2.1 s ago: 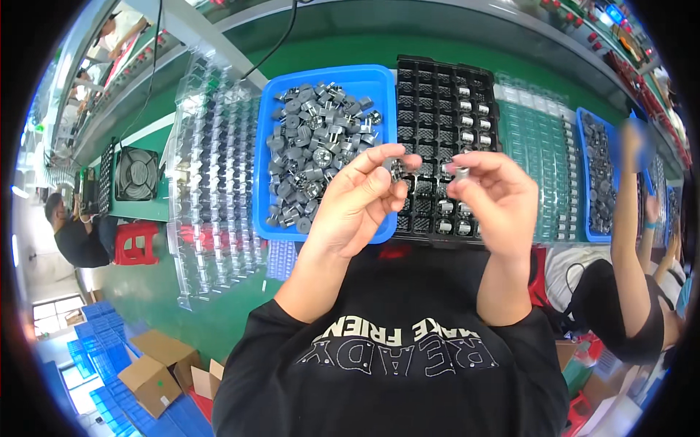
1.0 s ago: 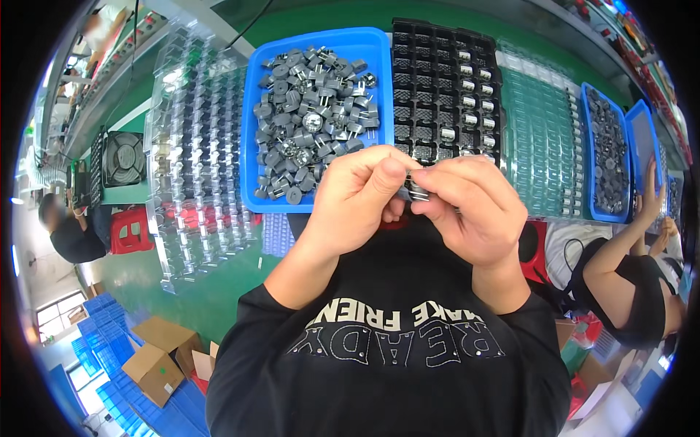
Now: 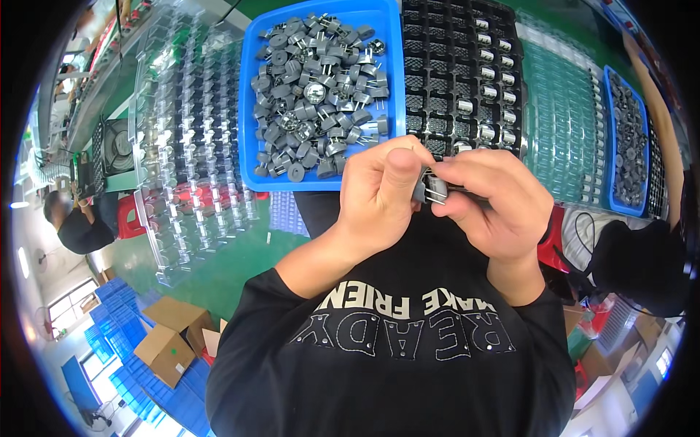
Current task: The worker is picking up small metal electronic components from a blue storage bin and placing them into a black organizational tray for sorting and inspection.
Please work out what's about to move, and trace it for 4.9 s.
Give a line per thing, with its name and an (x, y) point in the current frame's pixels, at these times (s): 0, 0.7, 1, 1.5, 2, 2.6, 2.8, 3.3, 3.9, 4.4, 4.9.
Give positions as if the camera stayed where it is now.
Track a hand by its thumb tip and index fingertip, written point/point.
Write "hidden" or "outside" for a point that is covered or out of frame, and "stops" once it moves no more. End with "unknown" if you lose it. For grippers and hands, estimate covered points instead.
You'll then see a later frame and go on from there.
gray pronged plastic cap: hidden hidden hidden hidden hidden (367, 129) (356, 127) (325, 131) (330, 114) (376, 164) (377, 166)
small silver motor: hidden hidden hidden hidden hidden hidden hidden hidden hidden (434, 153) (393, 161)
left hand: (400, 146)/(431, 181) (403, 160)/(420, 175) (404, 158)/(413, 175) (429, 162)/(425, 165) (380, 126)/(378, 98) (380, 135)/(375, 116) (365, 140)/(360, 113) (330, 140)/(325, 113) (327, 129)/(327, 84) (339, 145)/(390, 136) (349, 148)/(395, 140)
right hand: (430, 198)/(445, 165) (421, 215)/(440, 178) (416, 215)/(434, 181) (428, 199)/(447, 180) (498, 122)/(497, 118) (589, 79)/(600, 75) (586, 73)/(594, 73) (594, 73)/(592, 72) (594, 55)/(592, 50) (433, 166)/(442, 133) (384, 190)/(390, 147)

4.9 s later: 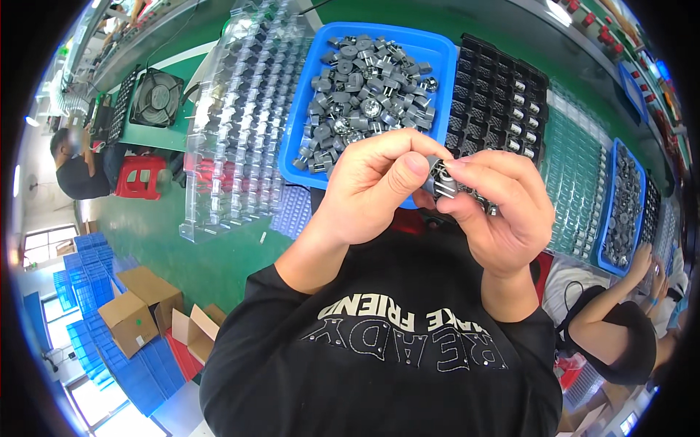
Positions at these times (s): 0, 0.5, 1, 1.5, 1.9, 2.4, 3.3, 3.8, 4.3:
gray pronged plastic cap: (436, 178) (431, 178) (499, 118) hidden hidden hidden hidden hidden hidden
small silver motor: (447, 178) (441, 181) (509, 121) (516, 92) (520, 72) stops
gray pronged plastic cap: hidden hidden hidden hidden hidden (387, 116) (433, 166) (435, 175) (485, 126)
small silver motor: hidden hidden hidden hidden hidden hidden (435, 163) (435, 168) (502, 123)
left hand: (425, 157)/(451, 163) (423, 167)/(444, 165) (424, 149)/(425, 124) (417, 131)/(427, 108) (418, 124)/(429, 108) (377, 119)/(390, 104) (416, 138)/(449, 160) (422, 149)/(446, 168) (440, 160)/(439, 139)
right hand: (436, 198)/(454, 165) (430, 198)/(450, 168) (513, 121)/(519, 119) (520, 76)/(524, 73) (598, 145)/(605, 148) (601, 149)/(601, 146) (443, 187)/(461, 162) (439, 188)/(452, 163) (505, 128)/(508, 126)

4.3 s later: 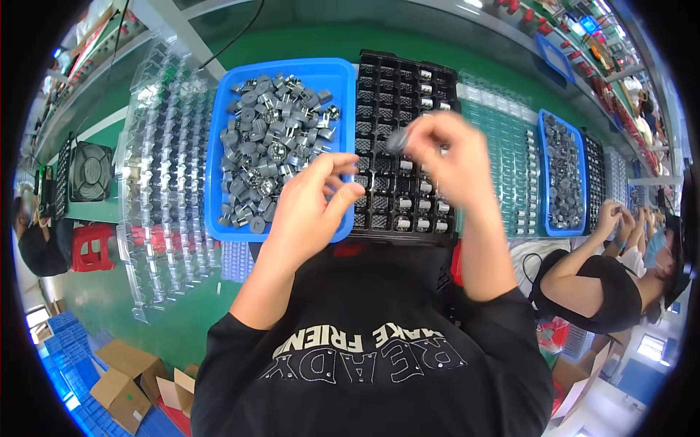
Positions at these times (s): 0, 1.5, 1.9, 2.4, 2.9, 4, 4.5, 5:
small silver motor: (407, 140) (450, 93) stops
gray pronged plastic cap: hidden (315, 166) (332, 172) (346, 194) (350, 201) (370, 208) (452, 80) hidden
small silver motor: hidden hidden (475, 133) (361, 200) (363, 203) (382, 207) (459, 82) (449, 79)
left hand: (355, 189)/(350, 166) (289, 160)/(323, 151) (311, 170)/(342, 154) (335, 203)/(347, 165) (343, 211)/(352, 174) (372, 224)/(368, 173) (341, 211)/(346, 176) (318, 215)/(326, 193)
right hand: (417, 138)/(421, 136) (538, 131)/(539, 126) (478, 140)/(476, 124) (352, 218)/(367, 185) (352, 219)/(363, 192) (380, 223)/(397, 205) (457, 87)/(460, 87) (515, 118)/(523, 112)

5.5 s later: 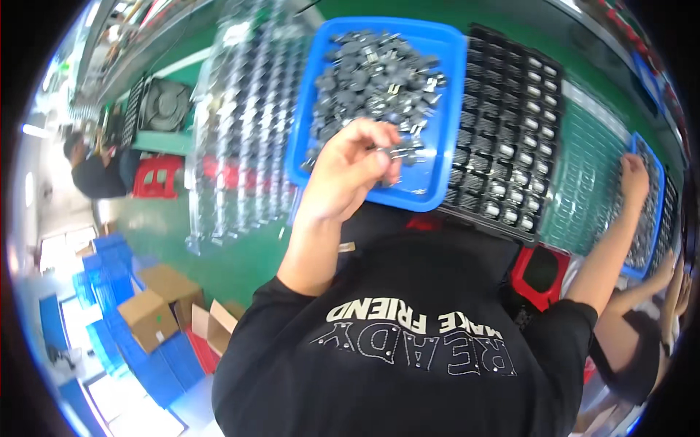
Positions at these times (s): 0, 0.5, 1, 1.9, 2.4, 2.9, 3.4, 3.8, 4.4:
gray pronged plastic cap: (385, 153) (392, 148) (425, 170) (517, 86) hidden hidden hidden hidden hidden
small silver motor: hidden hidden (438, 174) (526, 88) (513, 128) (497, 168) (497, 168) (497, 168) hidden
gray pronged plastic cap: hidden hidden hidden hidden hidden (380, 134) (419, 141) (419, 139) (461, 174)
left hand: (385, 161)/(386, 140) (373, 154)/(394, 125) (420, 184)/(430, 143) (410, 165)/(422, 141) (405, 146)/(417, 134) (388, 136)/(396, 125) (423, 159)/(434, 124) (412, 148)/(429, 114) (455, 183)/(469, 145)
right hand: (624, 157)/(625, 155) (627, 140)/(626, 134) (441, 187)/(450, 159) (527, 87)/(531, 85) (506, 174)/(508, 171) (592, 226)/(602, 223) (598, 234)/(600, 233) (600, 236)/(603, 230) (471, 192)/(485, 166)

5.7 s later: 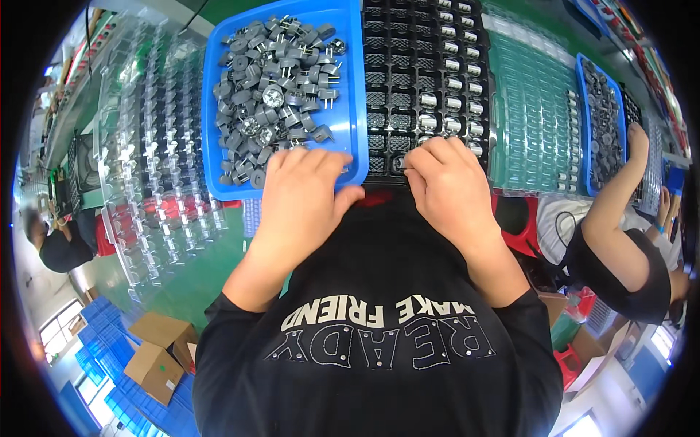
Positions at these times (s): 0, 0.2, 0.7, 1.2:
left hand: (343, 183)/(344, 164) (335, 195)/(335, 182) (333, 197)/(333, 185) (305, 179)/(307, 157)
right hand: (416, 169)/(416, 166) (416, 172)/(417, 168) (400, 176)/(405, 167) (412, 194)/(422, 182)

